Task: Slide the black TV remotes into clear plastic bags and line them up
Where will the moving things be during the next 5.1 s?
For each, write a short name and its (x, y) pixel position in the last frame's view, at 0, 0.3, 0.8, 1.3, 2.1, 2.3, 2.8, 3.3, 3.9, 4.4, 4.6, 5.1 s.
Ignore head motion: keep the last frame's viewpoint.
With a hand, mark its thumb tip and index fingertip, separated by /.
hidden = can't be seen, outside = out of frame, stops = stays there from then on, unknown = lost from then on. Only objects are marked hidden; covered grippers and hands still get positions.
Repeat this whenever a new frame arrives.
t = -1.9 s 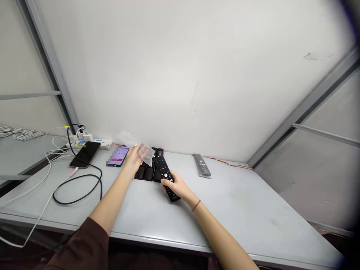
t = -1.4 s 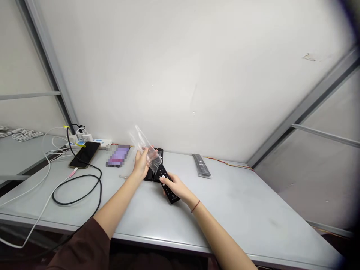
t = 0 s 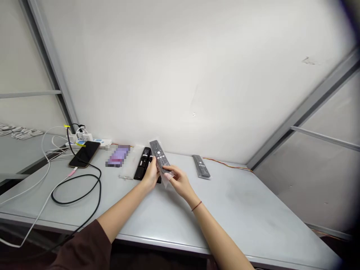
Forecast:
black TV remote: (161, 159) (152, 165) (155, 164) (153, 159) (159, 163) (162, 163) (173, 160) (190, 164) stops
clear plastic bag: (161, 160) (153, 168) (156, 168) (155, 165) (159, 163) (162, 163) (173, 160) (190, 164) stops
black TV remote: (162, 159) (162, 159) (162, 159) (162, 159) (162, 159) (162, 159) (162, 159) (162, 159) (162, 159) (162, 159) (163, 165) (164, 166)
left hand: (154, 156)/(162, 158) (143, 151)/(153, 151) (153, 153)/(159, 153) (155, 154)/(157, 148) (161, 157)/(161, 151) (165, 160)/(165, 155) (177, 164)/(176, 168) (193, 167)/(190, 170) (193, 176)/(194, 173) (185, 167)/(185, 164) (164, 156)/(162, 158) (164, 162)/(161, 162)
right hand: (166, 174)/(162, 168) (158, 181)/(154, 173) (161, 178)/(157, 171) (164, 187)/(156, 179) (159, 184)/(160, 186) (163, 175)/(166, 184) (181, 165)/(182, 171) (200, 170)/(201, 167) (201, 171)/(200, 167) (192, 167)/(192, 163) (162, 179)/(164, 167) (158, 187)/(159, 171)

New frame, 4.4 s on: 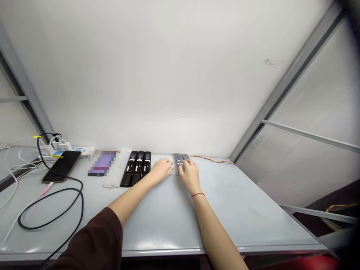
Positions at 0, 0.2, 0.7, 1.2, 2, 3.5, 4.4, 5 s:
black TV remote: (147, 166) (146, 170) (146, 172) (153, 175) (132, 168) (140, 171) (148, 166) (144, 184)
left hand: (173, 167)/(173, 164) (151, 159)/(150, 161) (152, 165)/(149, 165) (157, 168)/(156, 161) (138, 158)/(143, 156) (134, 154)/(136, 156) (151, 166)/(151, 162) (151, 165)/(152, 171)
right hand: (180, 166)/(179, 163) (150, 183)/(152, 170) (146, 191)/(147, 175) (155, 198)/(152, 183) (147, 187)/(144, 172) (158, 172)/(156, 163) (167, 167)/(168, 167) (147, 180)/(147, 179)

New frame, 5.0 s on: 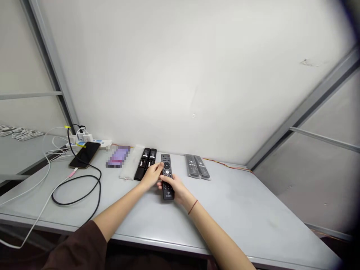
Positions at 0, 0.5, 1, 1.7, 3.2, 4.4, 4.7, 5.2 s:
black TV remote: (167, 177) (170, 179) (169, 180) (165, 184) (153, 163) (155, 165) (149, 158) (155, 160)
clear plastic bag: (131, 162) (131, 162) (133, 160) (139, 152) (148, 155) (156, 169) (152, 163) (155, 165)
left hand: (165, 163)/(165, 169) (133, 160)/(129, 161) (134, 154)/(135, 155) (134, 150)/(135, 148) (145, 156)/(155, 155) (151, 155)/(158, 156) (150, 154)/(152, 152) (156, 156)/(156, 151)
right hand: (161, 176)/(161, 175) (164, 174)/(164, 174) (164, 175)/(164, 175) (158, 183)/(160, 181) (158, 183)/(161, 163) (160, 178)/(158, 170) (165, 177)/(159, 175) (157, 187)/(151, 183)

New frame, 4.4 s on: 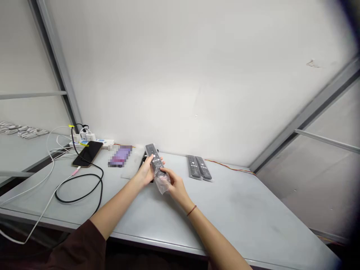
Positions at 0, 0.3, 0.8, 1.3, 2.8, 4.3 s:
black TV remote: (157, 165) (151, 158) (157, 160) (162, 165) (202, 166) (203, 168)
clear plastic bag: (158, 169) (153, 163) (157, 165) (162, 165) (202, 166) (203, 168)
black TV remote: (152, 166) (152, 166) (152, 166) (152, 166) (152, 166) (159, 173)
left hand: (153, 155)/(159, 156) (151, 154)/(154, 152) (158, 156)/(158, 151) (165, 161)/(164, 156) (206, 180)/(207, 172) (160, 166)/(156, 164)
right hand: (162, 178)/(159, 170) (167, 178)/(160, 175) (159, 187)/(153, 183) (161, 179)/(160, 186) (214, 171)/(214, 169) (156, 193)/(159, 180)

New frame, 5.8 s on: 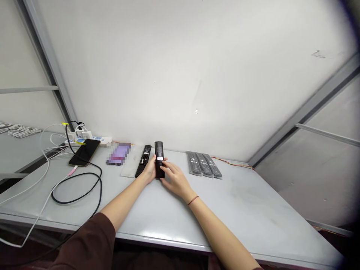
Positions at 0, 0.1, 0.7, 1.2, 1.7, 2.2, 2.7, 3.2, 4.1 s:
black TV remote: (160, 160) (160, 160) (162, 159) (167, 161) (169, 157) (175, 162) (166, 158) (175, 170) (174, 172)
clear plastic bag: hidden hidden hidden hidden hidden hidden hidden (131, 160) (136, 153)
left hand: (156, 153)/(167, 158) (157, 153)/(167, 158) (158, 153)/(165, 157) (158, 151)/(157, 150) (167, 157)/(160, 154) (174, 167)/(172, 160) (162, 155)/(165, 152) (159, 157)/(161, 157) (134, 148)/(133, 149)
right hand: (164, 178)/(159, 167) (164, 178)/(160, 165) (165, 178)/(163, 160) (173, 165)/(171, 159) (186, 157)/(181, 159) (190, 157)/(185, 161) (171, 169)/(173, 166) (169, 168)/(172, 168) (167, 171)/(171, 171)

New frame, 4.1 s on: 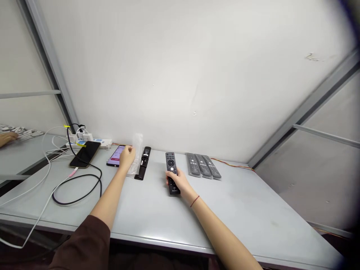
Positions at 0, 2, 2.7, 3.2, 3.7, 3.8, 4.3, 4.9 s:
black TV remote: (173, 173) (161, 183) (152, 167) (161, 162) (154, 165) (154, 165) (149, 158) (154, 158)
clear plastic bag: (136, 154) (141, 147) (148, 159) (162, 166) (155, 170) (155, 170) (152, 164) (156, 165)
left hand: (134, 150)/(133, 150) (138, 146)/(140, 144) (143, 153)/(149, 151) (156, 158)/(165, 160) (146, 153)/(156, 153) (147, 153)/(157, 154) (149, 153)/(152, 150) (155, 152)/(156, 146)
right hand: (166, 172)/(170, 172) (157, 178)/(159, 182) (159, 187)/(158, 167) (162, 178)/(160, 169) (158, 181)/(155, 171) (158, 180)/(155, 171) (167, 176)/(160, 173) (162, 180)/(155, 178)

